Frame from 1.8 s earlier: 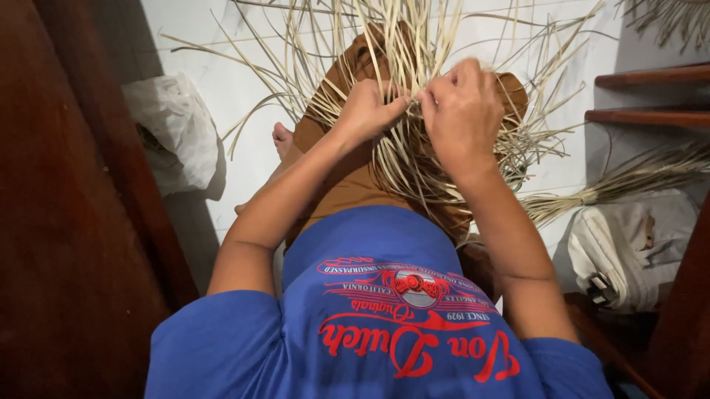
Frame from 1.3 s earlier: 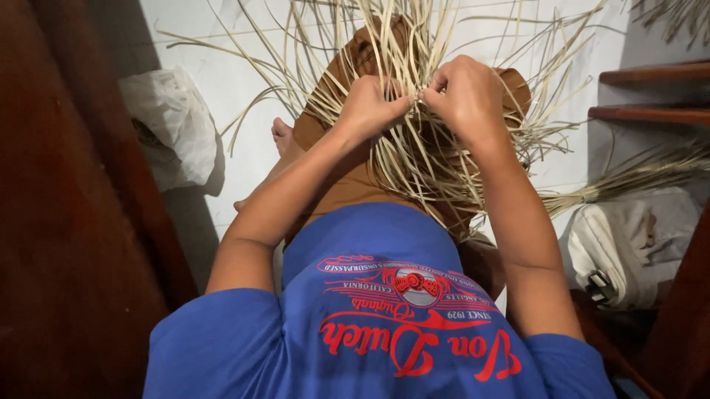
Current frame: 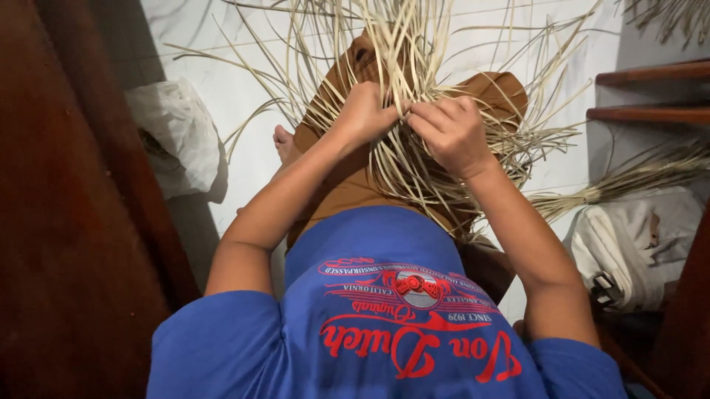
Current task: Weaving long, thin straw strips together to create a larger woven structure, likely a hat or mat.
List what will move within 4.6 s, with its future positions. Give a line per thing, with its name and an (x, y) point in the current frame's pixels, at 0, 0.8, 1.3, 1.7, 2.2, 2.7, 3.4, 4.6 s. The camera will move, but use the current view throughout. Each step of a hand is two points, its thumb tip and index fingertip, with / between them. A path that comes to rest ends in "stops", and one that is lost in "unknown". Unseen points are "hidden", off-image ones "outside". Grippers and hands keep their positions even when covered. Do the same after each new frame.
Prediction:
partly woven straw piece: (404, 116) (407, 114) (414, 105) (421, 107) (411, 110) (415, 111) (425, 114) (404, 132)
left hand: (411, 106)/(377, 124) (404, 112)/(397, 108) (405, 92)/(390, 81) (409, 95)/(405, 85) (402, 96)/(403, 79) (410, 106)/(407, 97) (416, 104)/(411, 80) (398, 132)/(393, 133)
right hand: (415, 117)/(409, 121) (405, 117)/(410, 104) (556, 132)/(601, 115) (442, 96)/(441, 93) (417, 126)/(417, 124) (415, 135)/(410, 127) (405, 149)/(409, 144) (376, 170)/(383, 164)

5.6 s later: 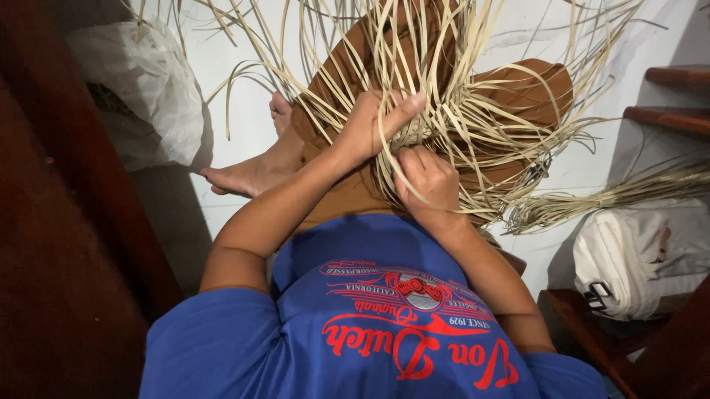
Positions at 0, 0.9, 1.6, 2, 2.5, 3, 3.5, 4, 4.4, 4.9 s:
partly woven straw piece: (426, 122) (422, 114) (406, 91) (401, 120) (438, 72) (430, 94) (420, 101) (446, 101) (480, 107) (568, 135)
tied bundle of straw strips: (606, 198) (606, 198) (606, 198) (606, 198) (606, 198) (606, 198) (606, 198) (606, 198) (636, 231) (693, 261)
left hand: (419, 98)/(398, 129) (408, 126)/(398, 122) (388, 105)/(380, 67) (390, 113)/(384, 82) outside (389, 91)/(388, 85) (392, 95)/(385, 91) (390, 99)/(382, 96) (377, 95)/(375, 80) (359, 26)/(367, 18)
right hand: (396, 157)/(402, 156) (437, 123)/(456, 118) (413, 88)/(427, 69) (381, 141)/(399, 105) (409, 121)/(424, 84) (423, 121)/(431, 100) (433, 87)/(440, 82) (585, 185)/(601, 195) (585, 226)/(578, 233) (619, 229)/(613, 224)

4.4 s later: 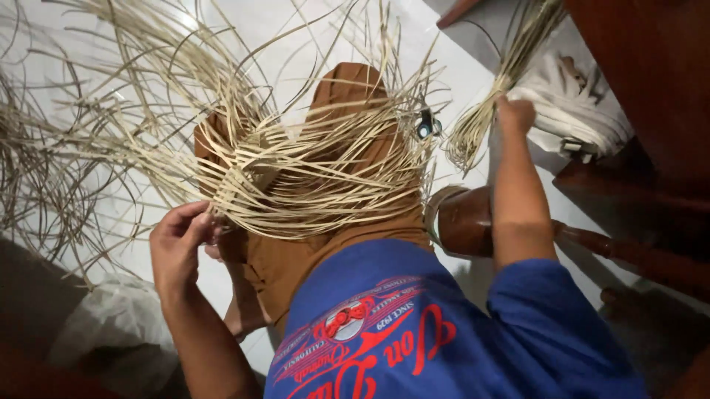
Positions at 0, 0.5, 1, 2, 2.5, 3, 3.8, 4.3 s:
tied bundle of straw strips: (503, 84) (525, 81) (520, 71) (479, 80) (505, 88) (502, 89) (510, 102) (510, 102)
small teal-handled scissors: (427, 124) (427, 124) (427, 124) (427, 124) (427, 124) (427, 124) (468, 95) (303, 170)
single straw strip: hidden hidden hidden (427, 162) (369, 160) (166, 221) (221, 148) (280, 157)
left hand: (208, 216)/(203, 207) (111, 225)/(108, 218) (392, 168)/(391, 164) (426, 176)/(419, 163) (325, 169)/(319, 164) (148, 237)/(122, 220) (214, 191)/(208, 186) (275, 163)/(263, 160)
right hand: (502, 99)/(505, 108) (501, 89)/(498, 88) (492, 73)/(483, 70) (469, 87)/(456, 77) (481, 92)/(479, 91) (477, 104)/(471, 104) (465, 107)/(465, 105) (298, 166)/(282, 168)

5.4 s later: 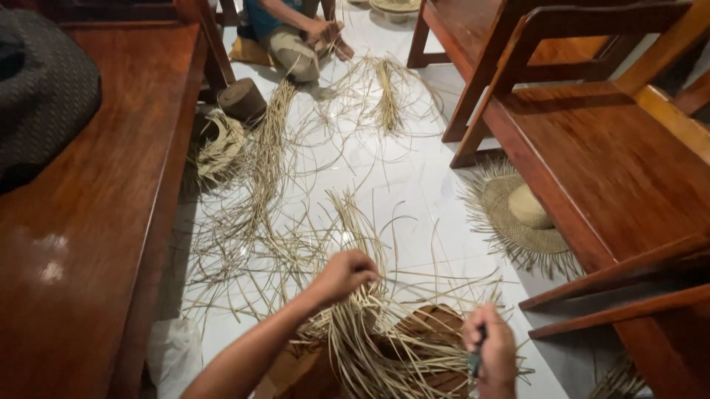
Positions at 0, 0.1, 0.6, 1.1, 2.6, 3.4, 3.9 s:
small teal-handled scissors: (477, 355) (497, 358) (512, 367) (377, 324) (422, 327) (375, 303) (451, 335)
single straw strip: (427, 290) (425, 288) (400, 278) (384, 300) (395, 296) (374, 323) (395, 292)
left hand: (374, 274)/(375, 280) (353, 258)/(357, 261) (304, 241)/(303, 241) (379, 307)/(378, 303) (346, 276)/(351, 285) (373, 324)/(370, 321) (304, 274)/(304, 269)
right hand: (491, 309)/(476, 326) (513, 314)/(504, 329) (550, 331)/(542, 328) (397, 292)/(386, 317) (453, 294)/(443, 321) (379, 311)/(369, 341) (494, 305)/(482, 334)

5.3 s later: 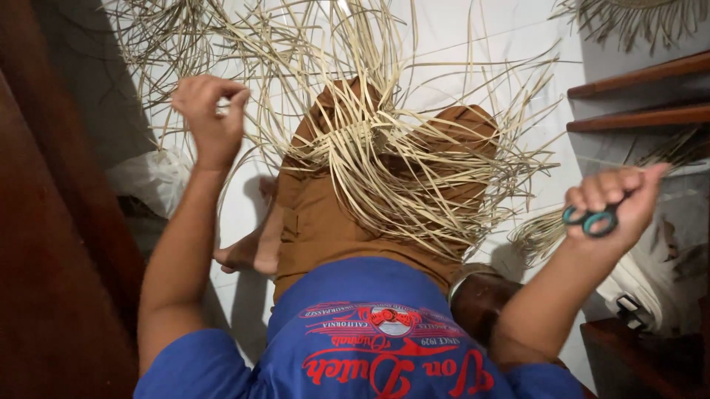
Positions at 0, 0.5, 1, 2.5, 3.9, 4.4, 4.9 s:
small teal-handled scissors: (595, 215) (400, 182) (509, 227) (583, 216) (413, 236) (600, 227) (413, 237)
single straw strip: (433, 135) (397, 190) (426, 149) (416, 131) (398, 183) (439, 139) (401, 189)
left hand: (254, 84)/(247, 91) (392, 192)/(387, 189) (302, 124)/(302, 123) (194, 84)/(199, 91) (386, 182)/(384, 179) (201, 95)/(204, 93) (390, 188)/(389, 194)
right hand: (665, 169)/(632, 186) (406, 178)/(390, 203) (549, 159)/(522, 196) (638, 174)/(614, 189) (417, 177)/(405, 208) (673, 191)/(637, 205) (408, 179)/(393, 211)

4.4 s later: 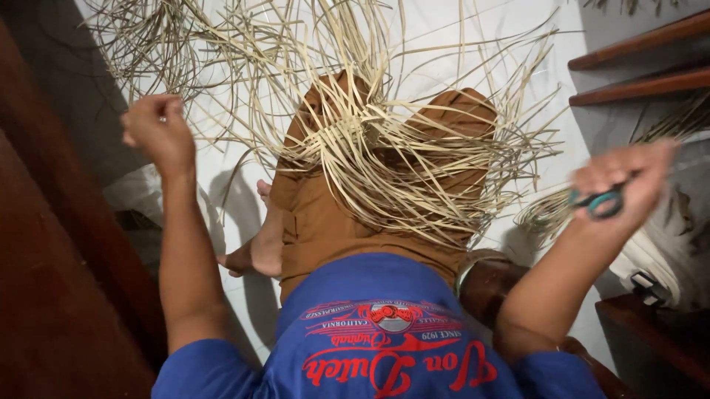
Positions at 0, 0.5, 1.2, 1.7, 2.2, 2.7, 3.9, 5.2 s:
small teal-handled scissors: (601, 199) (405, 228) (573, 194) (473, 186) (434, 185) (467, 203) (462, 204) (402, 209)
single straw strip: (422, 124) (387, 180) (390, 128) (391, 155) (393, 163) (437, 160) (425, 159) (394, 169)
left hand: (179, 104)/(182, 102) (372, 181)/(372, 187) (168, 103)/(169, 110) (337, 141)/(351, 149) (376, 150)/(378, 150) (414, 167)/(416, 159) (395, 162)/(390, 159) (389, 161)/(383, 162)
right hand: (677, 154)/(639, 173) (395, 168)/(383, 203) (611, 133)/(595, 162) (443, 176)/(440, 155) (401, 164)/(406, 153) (462, 148)/(448, 150) (476, 140)/(454, 177) (412, 169)/(386, 177)

